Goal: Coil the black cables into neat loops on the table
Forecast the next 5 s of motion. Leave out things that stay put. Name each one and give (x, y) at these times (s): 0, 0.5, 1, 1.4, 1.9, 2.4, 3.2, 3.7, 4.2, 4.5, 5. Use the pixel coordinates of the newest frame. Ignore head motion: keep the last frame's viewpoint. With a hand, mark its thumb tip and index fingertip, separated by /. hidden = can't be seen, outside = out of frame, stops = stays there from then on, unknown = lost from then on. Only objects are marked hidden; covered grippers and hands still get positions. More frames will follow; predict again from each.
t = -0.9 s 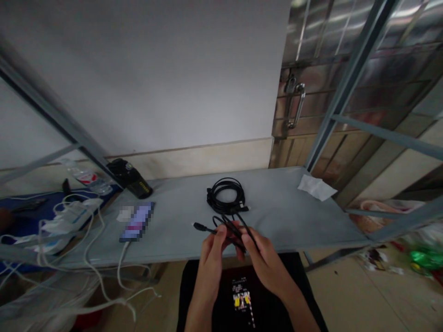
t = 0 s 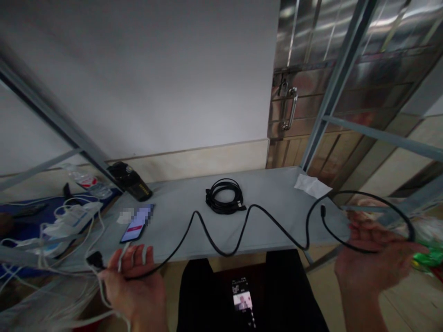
black cable: (246, 226) (245, 233) (228, 235) (218, 236) (236, 238) (285, 214) (285, 199) stops
black cable: hidden hidden hidden hidden hidden hidden hidden (222, 199) (223, 201) (227, 196) (248, 186)
left hand: (100, 266)/(122, 252) (184, 227)/(195, 220) (218, 226)/(229, 223) (206, 227)/(214, 225) (227, 231)/(233, 229) (260, 209)/(258, 208) (211, 213)/(208, 203) (205, 211)/(206, 208) stops
right hand: (425, 244)/(377, 242) (300, 229)/(293, 241) (231, 249)/(223, 241) (221, 269)/(218, 254) (246, 248)/(251, 261) (285, 227)/(286, 224) (278, 212)/(283, 202) (237, 213)/(236, 201) (227, 213)/(226, 207) (229, 208)/(232, 207) (247, 199)/(249, 199)

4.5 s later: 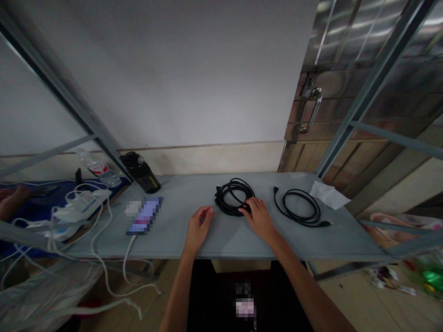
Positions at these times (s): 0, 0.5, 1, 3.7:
black cable: (238, 196) (264, 189) (256, 213) (286, 234)
left hand: (213, 209)/(214, 210) (213, 209)/(214, 209) (251, 223)/(251, 212) (213, 187)/(214, 184)
right hand: (240, 209)/(243, 208) (262, 203)/(263, 202) (259, 228)/(257, 224) (329, 233)/(319, 255)

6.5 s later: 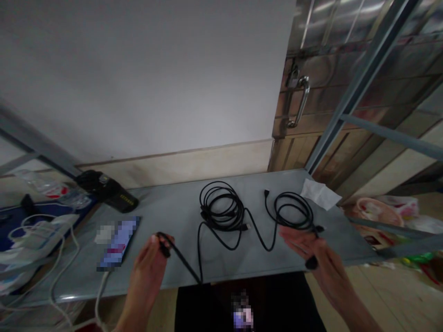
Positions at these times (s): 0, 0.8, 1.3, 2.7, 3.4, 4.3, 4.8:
black cable: (234, 243) (249, 264) (260, 280) (281, 287) (289, 206) (280, 214) (293, 203)
left hand: (156, 236)/(164, 242) (237, 244)/(238, 259) (238, 259)/(241, 250) (287, 297)/(282, 287) (225, 229)/(225, 212) (224, 227)/(224, 217) (224, 227)/(225, 218)
right hand: (312, 240)/(297, 245) (263, 258)/(251, 286) (281, 272)/(267, 296) (292, 289)/(299, 322) (284, 220)/(288, 222) (261, 232)/(260, 230) (298, 217)/(287, 211)

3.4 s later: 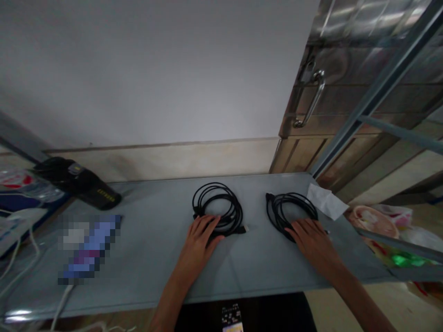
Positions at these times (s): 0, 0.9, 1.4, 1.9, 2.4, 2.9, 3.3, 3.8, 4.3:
black cable: (292, 214) (283, 223) (298, 211) (290, 204) (294, 217) (294, 217) (299, 218) stops
left hand: (221, 237)/(222, 218) (220, 235)/(221, 224) (220, 236)/(221, 224) (219, 235)/(221, 224) (221, 235)/(219, 222) (221, 236)/(219, 223) (199, 228)/(205, 217) (195, 227)/(199, 217) (198, 226)/(201, 221)
right hand: (288, 231)/(292, 232) (262, 244)/(261, 241) (305, 228)/(293, 220) (303, 222)/(293, 215) (306, 235)/(291, 223) (292, 237)/(299, 223) (212, 242)/(216, 219) (211, 232)/(216, 229) (218, 225)/(221, 223)

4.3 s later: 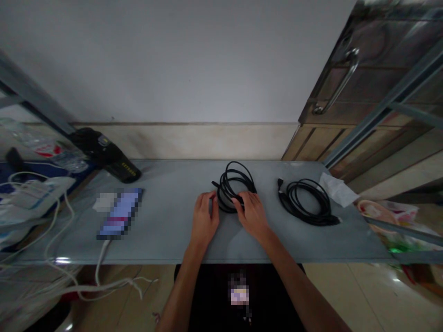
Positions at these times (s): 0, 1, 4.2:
black cable: (235, 187) (276, 174) (279, 273)
left hand: (216, 200)/(218, 196) (219, 201)/(220, 196) (204, 240)/(211, 222)
right hand: (234, 200)/(235, 200) (296, 181)/(281, 192) (403, 270)/(350, 254)

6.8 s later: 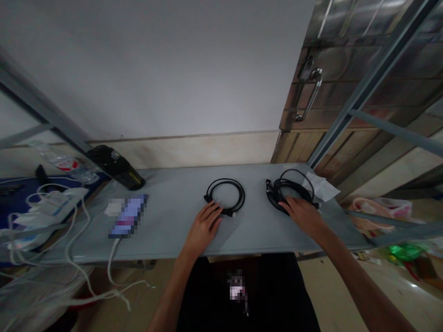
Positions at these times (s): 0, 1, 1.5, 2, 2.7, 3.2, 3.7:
black cable: (226, 196) (217, 195) (224, 185) (221, 187) (227, 218) (237, 225) (234, 231)
left hand: (222, 218)/(225, 210) (212, 210)/(209, 202) (221, 201)/(221, 193) (212, 191)/(214, 196) (128, 214)/(133, 214) (137, 223)/(141, 221) (162, 221)/(167, 217)
right hand: (281, 203)/(285, 202) (215, 212)/(218, 209) (223, 197)/(224, 199) (225, 196)/(223, 201) (353, 192)/(334, 196) unknown

